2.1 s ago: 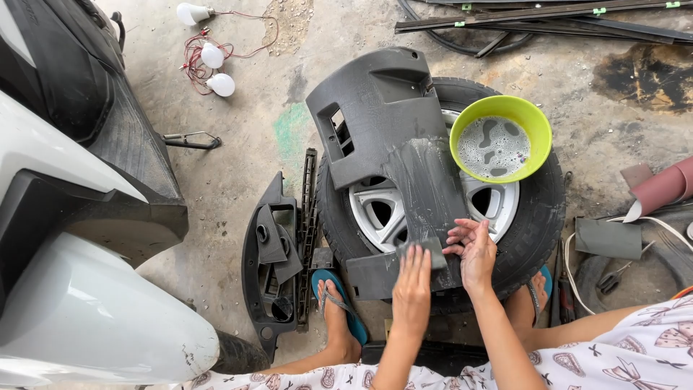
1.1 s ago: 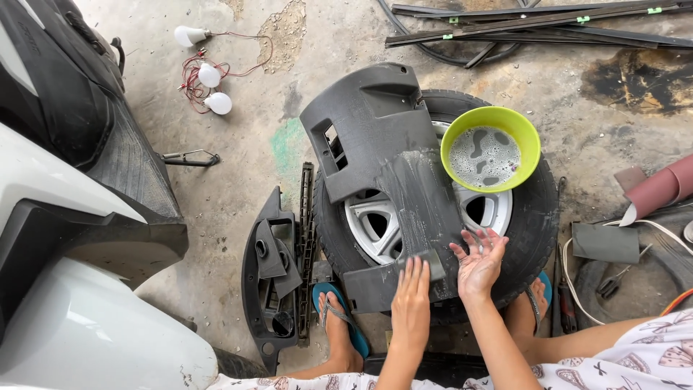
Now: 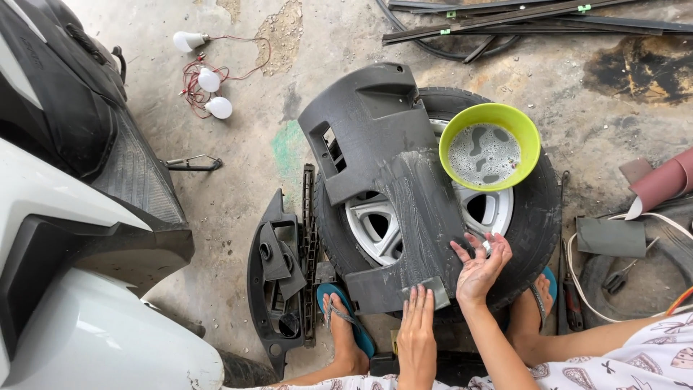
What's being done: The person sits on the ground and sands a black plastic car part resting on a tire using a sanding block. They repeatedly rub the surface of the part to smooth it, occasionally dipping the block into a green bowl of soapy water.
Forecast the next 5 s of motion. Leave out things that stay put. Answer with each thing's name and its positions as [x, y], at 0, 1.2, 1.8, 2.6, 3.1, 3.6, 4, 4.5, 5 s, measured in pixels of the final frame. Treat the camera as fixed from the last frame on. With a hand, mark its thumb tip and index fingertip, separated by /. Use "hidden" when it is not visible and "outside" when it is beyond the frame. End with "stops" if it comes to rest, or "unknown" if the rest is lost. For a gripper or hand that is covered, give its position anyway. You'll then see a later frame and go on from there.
small grey sanding block: [431, 292] [423, 266] [423, 278] [429, 256] [479, 235] [440, 265] [434, 279] [423, 271] [429, 304]
left hand: [423, 318]/[429, 289] [411, 295]/[423, 266] [416, 296]/[418, 276] [416, 260]/[421, 258] [403, 257]/[393, 261] [395, 256]/[397, 262] stops
right hand: [499, 246]/[494, 237] [500, 241]/[480, 232] [475, 237]/[470, 237] [434, 249]/[438, 246] [465, 244]/[475, 231] [452, 288]/[430, 258] [437, 301]/[421, 274] [434, 291]/[410, 267] [436, 293]/[440, 281]

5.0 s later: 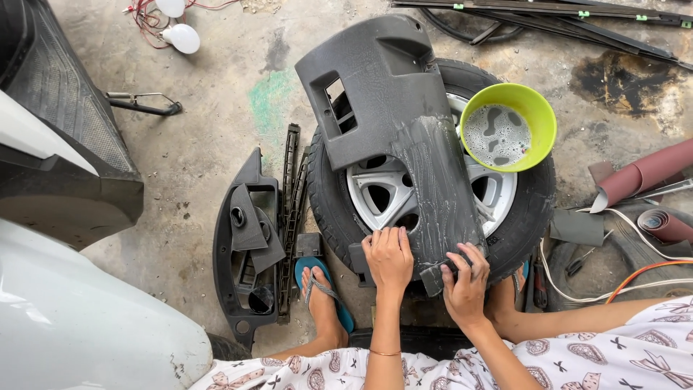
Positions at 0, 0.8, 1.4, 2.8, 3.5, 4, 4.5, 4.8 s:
small grey sanding block: [436, 278] [448, 241] [439, 233] [443, 258] [443, 213] [445, 238] [436, 259] [430, 237]
right hand: [445, 267]/[449, 255] [455, 276]/[443, 245] [442, 258]/[426, 236] [444, 272]/[441, 250] [435, 233]/[437, 207] [443, 261]/[439, 237] [428, 283]/[424, 274] [425, 261]/[421, 239]

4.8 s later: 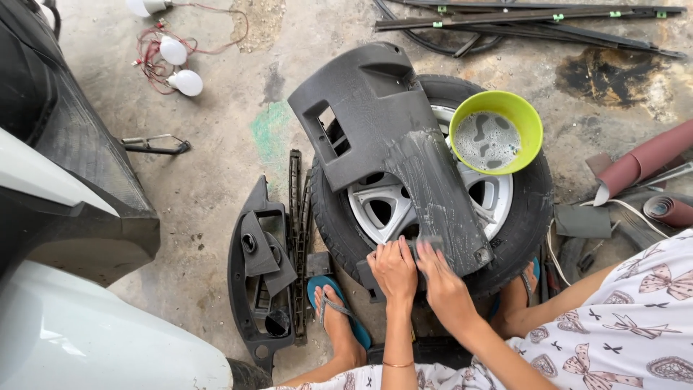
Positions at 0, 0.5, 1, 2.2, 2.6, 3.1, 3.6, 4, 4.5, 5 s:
small grey sanding block: [430, 246] [443, 276] [440, 260] [442, 271] [448, 271] [456, 255] [466, 228] [477, 228] [501, 218] [475, 215]
left hand: [402, 240]/[405, 249] [403, 239]/[407, 250] [402, 236]/[405, 248] [402, 235]/[405, 249] [410, 230]/[412, 241] [436, 220]/[420, 235] stops
right hand: [427, 270]/[421, 249] [439, 304]/[434, 282] [436, 284]/[427, 269] [439, 295]/[431, 274] [447, 295]/[438, 278] [452, 276]/[451, 249] [461, 239]/[463, 241] [475, 240]/[473, 239] [498, 226]/[501, 225] [480, 237]/[477, 212]

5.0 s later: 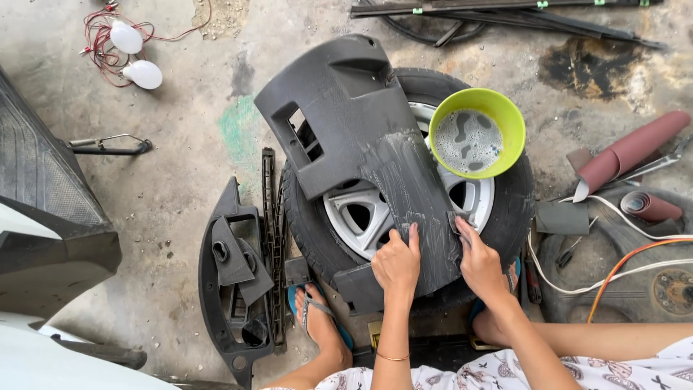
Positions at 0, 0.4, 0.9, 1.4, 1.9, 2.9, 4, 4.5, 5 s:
small grey sanding block: [457, 222] [458, 220] [452, 219] [454, 259] [456, 277] [434, 214] [409, 214] [395, 188] [411, 230]
left hand: [416, 227]/[401, 248] [416, 228]/[403, 249] [415, 227]/[402, 246] [413, 225]/[398, 242] [414, 226]/[399, 242] [400, 220]/[398, 232] [381, 240]/[390, 250] [382, 238]/[389, 254] [384, 234]/[392, 252]
right hand: [462, 245]/[459, 219] [465, 236]/[456, 220] [460, 241]/[445, 223] [463, 288]/[446, 256] [462, 305]/[450, 277] [445, 243]/[427, 213] [424, 243]/[400, 221] [414, 218]/[389, 195] [429, 255]/[403, 235]

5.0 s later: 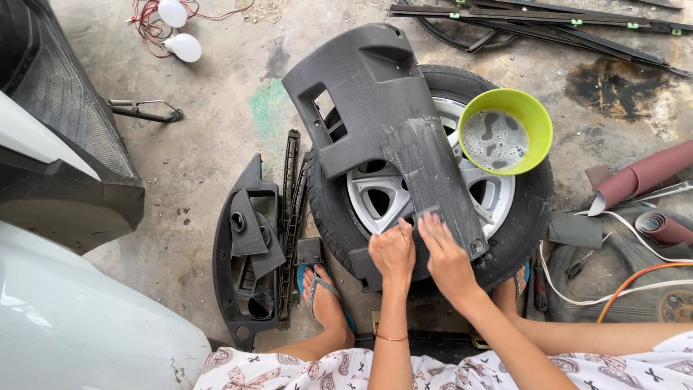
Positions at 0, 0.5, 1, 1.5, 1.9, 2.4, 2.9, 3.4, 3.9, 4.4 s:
small grey sanding block: [429, 218] [427, 217] [428, 237] [442, 220] [456, 255] [462, 257] [465, 247] [460, 235] [454, 180] [462, 251]
left hand: [401, 220]/[405, 240] [401, 220]/[404, 243] [401, 220]/[403, 246] [402, 227]/[404, 249] [420, 223]/[411, 233] [422, 222]/[416, 236] [423, 222]/[416, 237] [423, 220]/[415, 236] [476, 238]/[415, 215] [431, 218]/[405, 211]
right hand: [443, 245]/[421, 221] [432, 243]/[416, 221] [431, 264]/[416, 242] [445, 249]/[432, 225] [465, 287]/[446, 259] [466, 287]/[450, 263] [470, 279]/[453, 253] [466, 265]/[449, 241] [462, 197]/[448, 182] [471, 283]/[457, 258]

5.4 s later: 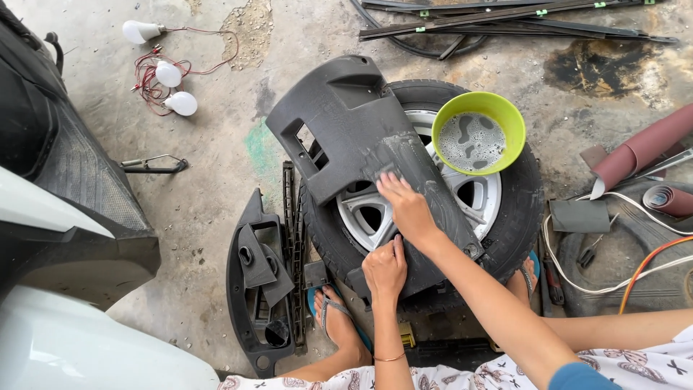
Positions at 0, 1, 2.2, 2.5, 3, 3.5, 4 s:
small grey sanding block: [388, 175] [425, 220] [379, 148] [433, 237] [375, 158] [426, 221] [399, 178]
left hand: [397, 237]/[397, 262] [392, 208]/[396, 208] [380, 225]/[371, 207] [381, 223]/[374, 206] [380, 223]/[374, 207] [382, 221]/[381, 206] [381, 222]/[380, 206]
right hand: [395, 196]/[377, 183] [441, 247]/[417, 235] [389, 163]/[369, 157] [448, 260]/[421, 248] [390, 170]/[368, 167] [446, 247]/[420, 232] [412, 196]/[392, 185]

